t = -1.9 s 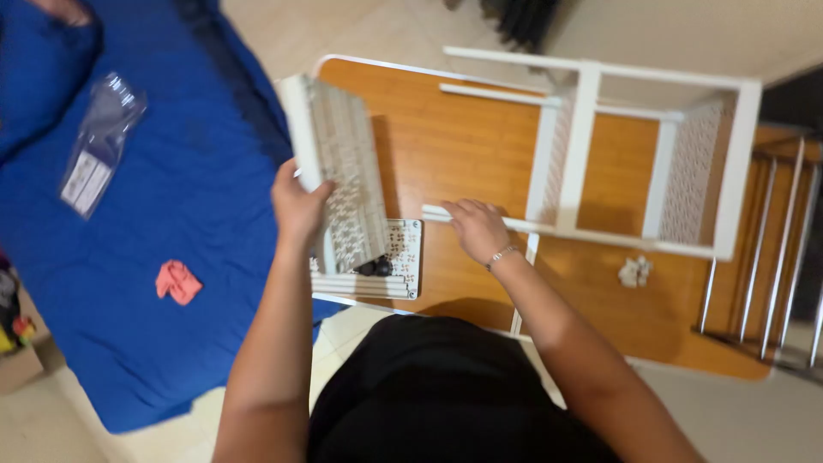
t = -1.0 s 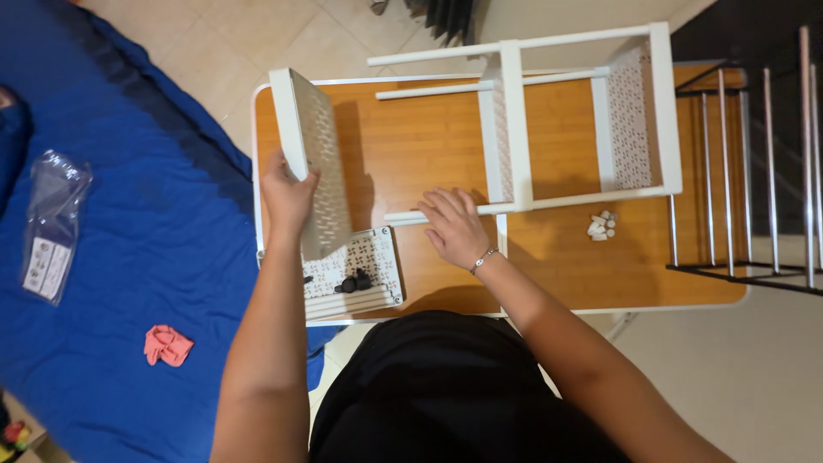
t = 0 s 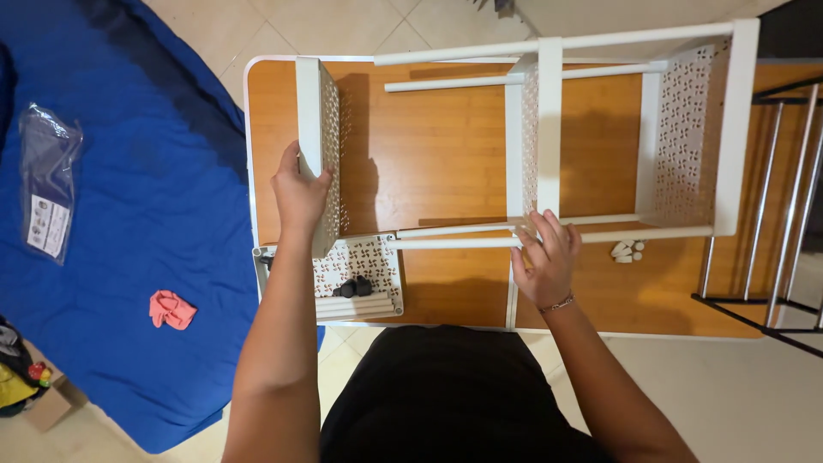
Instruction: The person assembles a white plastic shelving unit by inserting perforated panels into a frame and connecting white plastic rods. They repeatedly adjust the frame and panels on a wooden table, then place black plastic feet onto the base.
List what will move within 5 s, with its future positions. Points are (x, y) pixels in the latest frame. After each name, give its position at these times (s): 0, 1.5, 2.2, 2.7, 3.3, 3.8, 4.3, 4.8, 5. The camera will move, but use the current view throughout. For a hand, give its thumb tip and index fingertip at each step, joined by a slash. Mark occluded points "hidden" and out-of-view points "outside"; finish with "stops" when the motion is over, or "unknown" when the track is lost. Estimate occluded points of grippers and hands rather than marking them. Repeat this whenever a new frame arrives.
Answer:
white plastic shelf frame with rods: (579, 141) (561, 121) (560, 143) (557, 152) (553, 149) (554, 148) (555, 149) (559, 147) (565, 149)
white perforated shelf tray: (320, 154) (339, 123) (351, 138) (354, 151) (356, 154) (356, 151) (359, 153) (362, 154) (370, 150)
left hand: (330, 167)/(308, 141) (350, 159)/(334, 158) (361, 87)/(318, 37) (364, 92)/(335, 42) (365, 98)/(335, 45) (365, 98)/(337, 50) (372, 96)/(340, 41) (380, 116)/(345, 72) (395, 151)/(374, 115)
right hand: (516, 245)/(521, 232) (412, 78)/(397, 32) (401, 64)/(398, 56) (397, 58)/(389, 46) (393, 61)/(391, 55) (397, 65)/(393, 62) (395, 64)/(393, 62) (412, 88)/(409, 77) (487, 106)/(494, 93)

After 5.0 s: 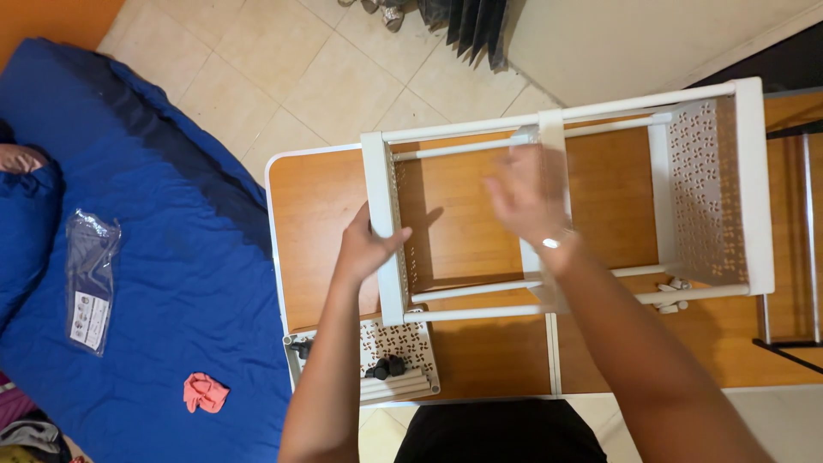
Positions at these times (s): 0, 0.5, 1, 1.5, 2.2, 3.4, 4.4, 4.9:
white plastic shelf frame with rods: (576, 208) (560, 203) (545, 198) (547, 189) (597, 167) (632, 163) (606, 231) (562, 310)
white perforated shelf tray: (385, 229) (379, 215) (347, 221) (352, 210) (395, 220) (448, 260) (410, 328) (360, 356)
white perforated tray holding black casters and rods: (364, 361) (364, 361) (364, 361) (364, 361) (370, 360) (368, 341) (346, 277) (331, 270)
left hand: (409, 227)/(386, 195) (390, 208)/(368, 200) (380, 260)/(355, 249) (385, 263)/(365, 249) (337, 335)/(348, 314) (322, 336)/(328, 326) (305, 288)/(297, 289) (365, 326)/(295, 290)
right hand: (491, 181)/(496, 169) (530, 147)/(538, 125) (531, 220)/(560, 177) (528, 245)/(562, 213) (577, 264)/(623, 237) (628, 248)/(671, 220) (588, 317)/(617, 306) (565, 367)/(578, 337)

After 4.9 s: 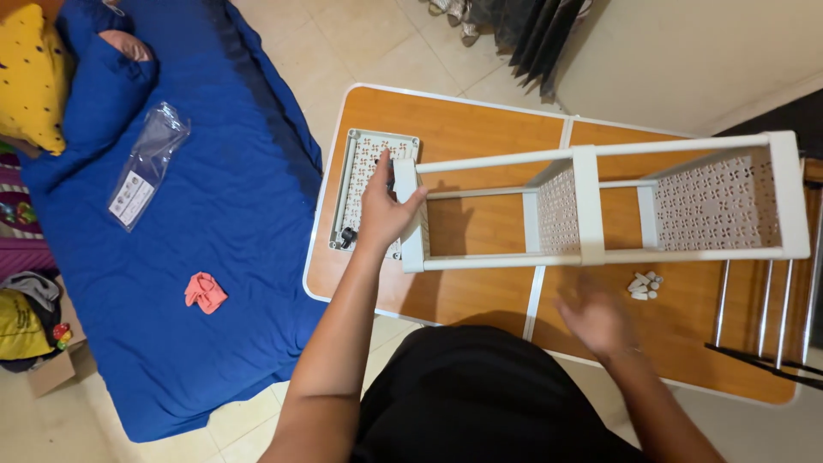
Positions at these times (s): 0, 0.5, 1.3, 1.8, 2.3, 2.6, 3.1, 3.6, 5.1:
white plastic shelf frame with rods: (586, 206) (600, 205) (597, 211) (602, 200) (601, 206) (590, 199) (600, 192) (603, 233) (570, 286)
white perforated shelf tray: (411, 216) (421, 218) (421, 219) (425, 215) (437, 225) (433, 218) (451, 179) (467, 194) (426, 250)
left hand: (427, 190)/(385, 145) (425, 199)/(389, 149) (431, 203)/(401, 153) (437, 200)/(406, 151) (447, 200)/(420, 165) (444, 158)/(426, 166) (460, 137)/(446, 124) (452, 212)/(444, 182) (445, 210)/(431, 171)
right hand: (558, 294)/(575, 276) (464, 175)/(454, 147) (465, 170)/(456, 163) (465, 169)/(457, 158) (789, 162)/outside (764, 167)/(773, 171) (769, 208)/(777, 201) (745, 308)/(772, 299) (495, 201)/(497, 172)

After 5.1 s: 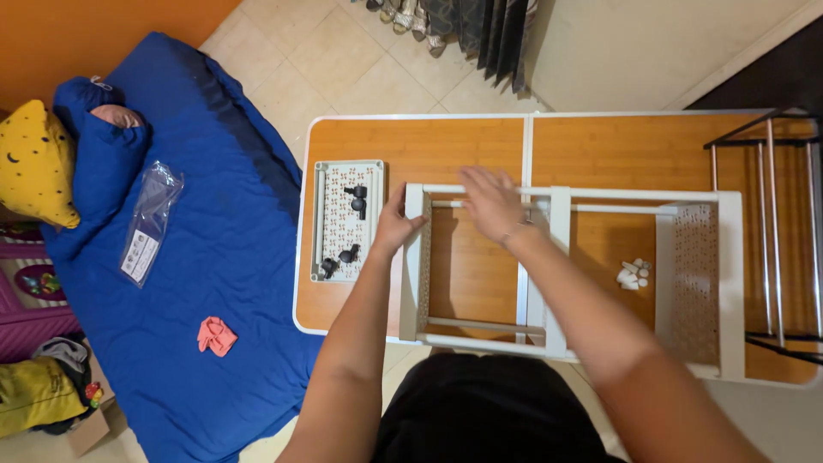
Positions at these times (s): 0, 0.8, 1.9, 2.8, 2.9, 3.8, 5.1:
white plastic shelf frame with rods: (566, 270) (553, 260) (530, 201) (558, 204) (563, 208) (533, 233) (519, 233)
white perforated shelf tray: (415, 262) (411, 260) (384, 196) (404, 193) (405, 201) (369, 227) (366, 228)
left hand: (425, 220)/(405, 184) (422, 221)/(401, 181) (375, 188)/(369, 162) (410, 231)/(397, 220) (411, 246)/(401, 241) (377, 204)/(354, 168) (371, 209)/(355, 177)
right hand: (466, 201)/(460, 173) (442, 193)/(437, 191) (700, 209)/(724, 193) (691, 265)/(750, 244) (694, 278)/(751, 261) (408, 189)/(401, 160) (409, 185)/(404, 179)

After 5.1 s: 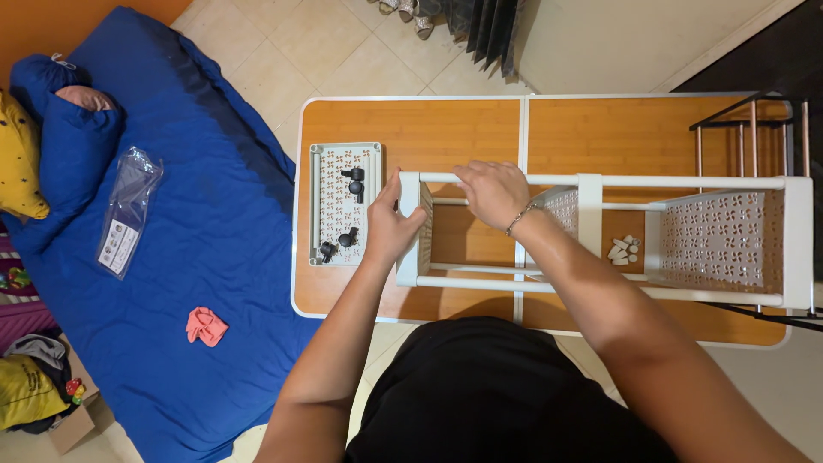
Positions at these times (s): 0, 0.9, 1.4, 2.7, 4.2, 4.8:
white plastic shelf frame with rods: (592, 238) (595, 237) (594, 213) (593, 192) (627, 195) (613, 206)
white perforated shelf tray: (414, 230) (421, 229) (433, 214) (422, 192) (460, 196) (439, 198)
left hand: (421, 209)/(400, 173) (427, 207)/(401, 167) (423, 254)/(417, 232) (437, 238)/(419, 221) (462, 250)/(457, 244) (449, 252)/(444, 247)
right hand: (463, 182)/(456, 175) (461, 183)/(458, 176) (565, 254)/(591, 210) (754, 235)/(777, 212) (688, 257)/(721, 234) (799, 279)/(790, 259)

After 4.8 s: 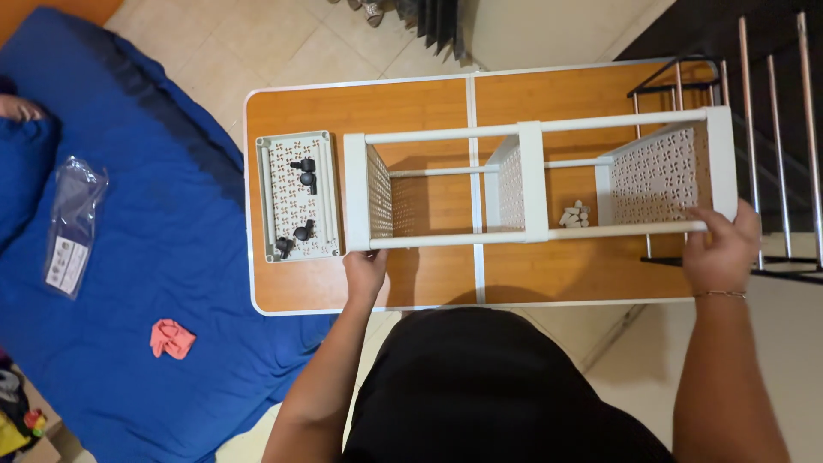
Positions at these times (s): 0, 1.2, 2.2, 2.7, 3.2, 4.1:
white plastic shelf frame with rods: (534, 183) (459, 173) (477, 170) (463, 176) (404, 233) (385, 202)
white perforated shelf tray: (368, 192) (382, 61) (534, 79) (452, 126) (431, 179) (484, 150)
left hand: (387, 245)/(382, 241) (400, 156)/(403, 153) (560, 193)/(587, 144) (371, 184)/(377, 201) (340, 175)/(334, 193) (341, 229)/(339, 232)
right hand: (702, 234)/(692, 215) (523, 226)/(528, 219) (497, 208)/(496, 191) (471, 263)/(468, 239) (558, 323)/(574, 222) (575, 346)/(599, 271)

